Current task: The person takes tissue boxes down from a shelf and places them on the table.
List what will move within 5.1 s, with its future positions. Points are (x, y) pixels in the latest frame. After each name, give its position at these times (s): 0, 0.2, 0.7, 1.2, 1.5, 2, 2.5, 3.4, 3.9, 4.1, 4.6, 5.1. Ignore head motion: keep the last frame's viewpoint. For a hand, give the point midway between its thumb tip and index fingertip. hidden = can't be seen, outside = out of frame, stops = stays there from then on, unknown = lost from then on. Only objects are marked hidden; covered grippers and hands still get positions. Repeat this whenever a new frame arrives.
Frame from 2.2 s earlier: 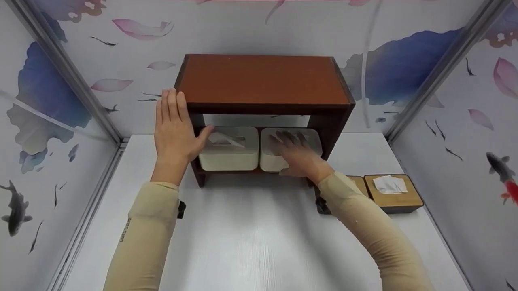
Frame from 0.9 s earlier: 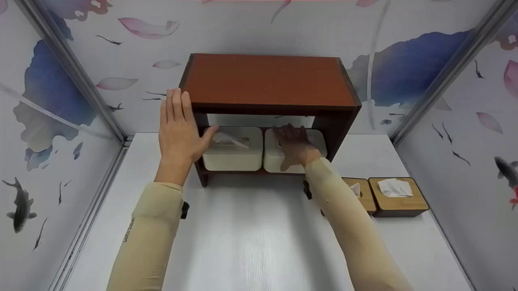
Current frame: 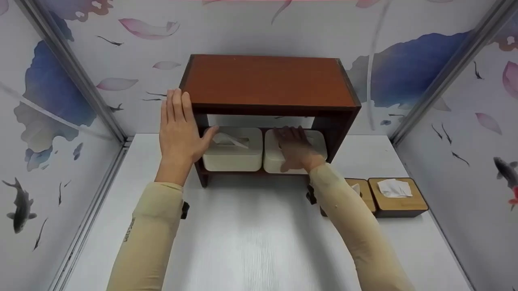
cream plastic tissue box: (295, 150) (296, 151) (296, 155) (296, 159) (297, 160) (298, 163) (299, 172) (294, 202) (299, 222) (304, 228) (322, 231) (346, 233)
right hand: (280, 150) (281, 151) (281, 154) (281, 157) (282, 159) (284, 163) (283, 172) (277, 203) (282, 220) (288, 226) (304, 231) (329, 232)

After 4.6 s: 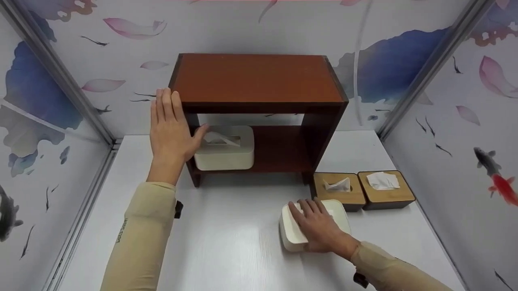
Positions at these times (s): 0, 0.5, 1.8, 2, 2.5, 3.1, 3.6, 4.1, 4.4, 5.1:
cream plastic tissue box: (315, 225) (338, 225) (392, 219) (397, 219) stops
right hand: (298, 225) (322, 226) (377, 221) (382, 220) (385, 221) (379, 220) (340, 206) (310, 201) (291, 192) (251, 161)

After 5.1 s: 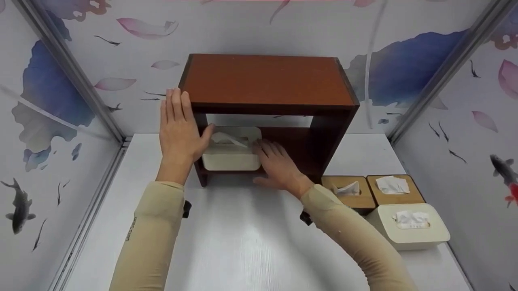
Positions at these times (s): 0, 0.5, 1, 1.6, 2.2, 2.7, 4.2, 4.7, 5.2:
cream plastic tissue box: (232, 148) (232, 148) (232, 148) (232, 148) (231, 147) (233, 149) (276, 189) (289, 210) (309, 224)
right hand: (258, 162) (242, 146) unknown

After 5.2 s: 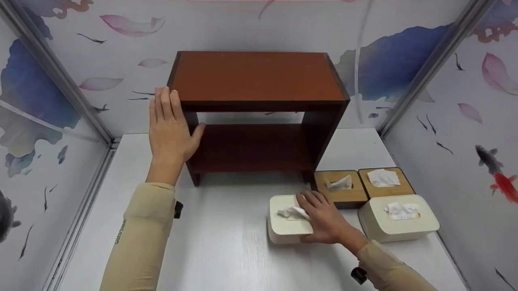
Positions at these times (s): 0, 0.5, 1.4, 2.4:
cream plastic tissue box: (303, 219) (322, 221) (340, 220) (341, 220)
right hand: (301, 216) (321, 219) (339, 219) (335, 213)

